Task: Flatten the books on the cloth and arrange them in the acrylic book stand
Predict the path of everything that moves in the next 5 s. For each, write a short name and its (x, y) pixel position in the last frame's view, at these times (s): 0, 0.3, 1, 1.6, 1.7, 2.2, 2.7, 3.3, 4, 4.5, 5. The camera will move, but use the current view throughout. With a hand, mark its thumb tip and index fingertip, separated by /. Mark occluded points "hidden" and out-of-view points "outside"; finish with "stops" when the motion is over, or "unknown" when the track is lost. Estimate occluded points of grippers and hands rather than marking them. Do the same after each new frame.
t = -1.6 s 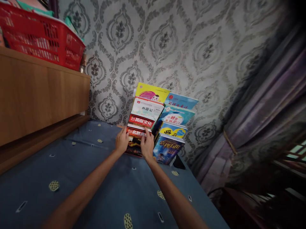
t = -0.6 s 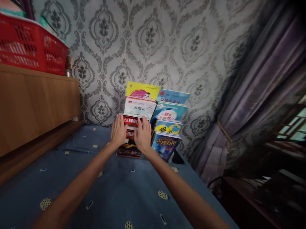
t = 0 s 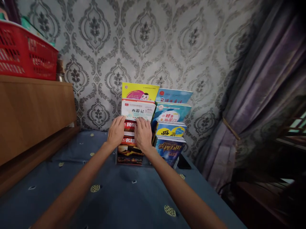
left hand: (123, 122)/(127, 117) (124, 122)/(127, 117) (125, 105)/(129, 98) (127, 105)/(129, 98) (127, 105)/(129, 98) (150, 108)/(155, 101) (154, 104)/(159, 102) (157, 102)/(159, 104) (159, 102)/(160, 103) (158, 101)/(162, 100) (159, 127)/(166, 123)
right hand: (136, 125)/(135, 118) (136, 125)/(135, 118) (141, 109)/(141, 99) (141, 108)/(141, 99) (141, 109)/(141, 99) (175, 110)/(172, 100) (179, 110)/(178, 100) (177, 112)/(178, 101) (179, 108)/(175, 101) (181, 108)/(177, 100) (180, 130)/(175, 122)

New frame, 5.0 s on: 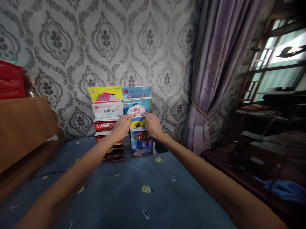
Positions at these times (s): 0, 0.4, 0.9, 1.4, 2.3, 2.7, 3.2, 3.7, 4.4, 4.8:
left hand: (128, 122)/(134, 117) (129, 122)/(135, 117) (125, 121)/(133, 116) (114, 109)/(120, 106) (116, 111)/(121, 107) (116, 112)/(121, 108) (116, 111)/(121, 108) (117, 113)/(122, 111) (129, 138)/(135, 128) (131, 144)/(129, 130)
right hand: (146, 120)/(143, 114) (145, 120)/(142, 114) (146, 120)/(143, 115) (146, 121)/(143, 115) (141, 104)/(136, 99) (143, 105)/(137, 98) (142, 106)/(138, 99) (149, 118)/(144, 111) (146, 134)/(142, 127) (148, 135)/(149, 125)

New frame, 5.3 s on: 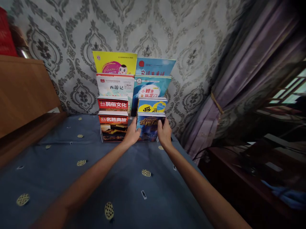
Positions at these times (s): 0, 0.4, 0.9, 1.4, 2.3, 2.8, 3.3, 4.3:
left hand: (141, 128)/(140, 115) (141, 129)/(139, 115) (121, 133)/(125, 125) (102, 118)/(97, 110) (106, 117)/(104, 111) (104, 110)/(103, 104) (102, 111)/(102, 105) (97, 102)/(100, 95)
right hand: (159, 120)/(160, 117) (160, 120)/(160, 116) (166, 126)/(167, 120) (125, 128)/(129, 118) (120, 118)/(124, 112) (119, 113)/(122, 107) (119, 113)/(122, 107) (120, 105)/(120, 94)

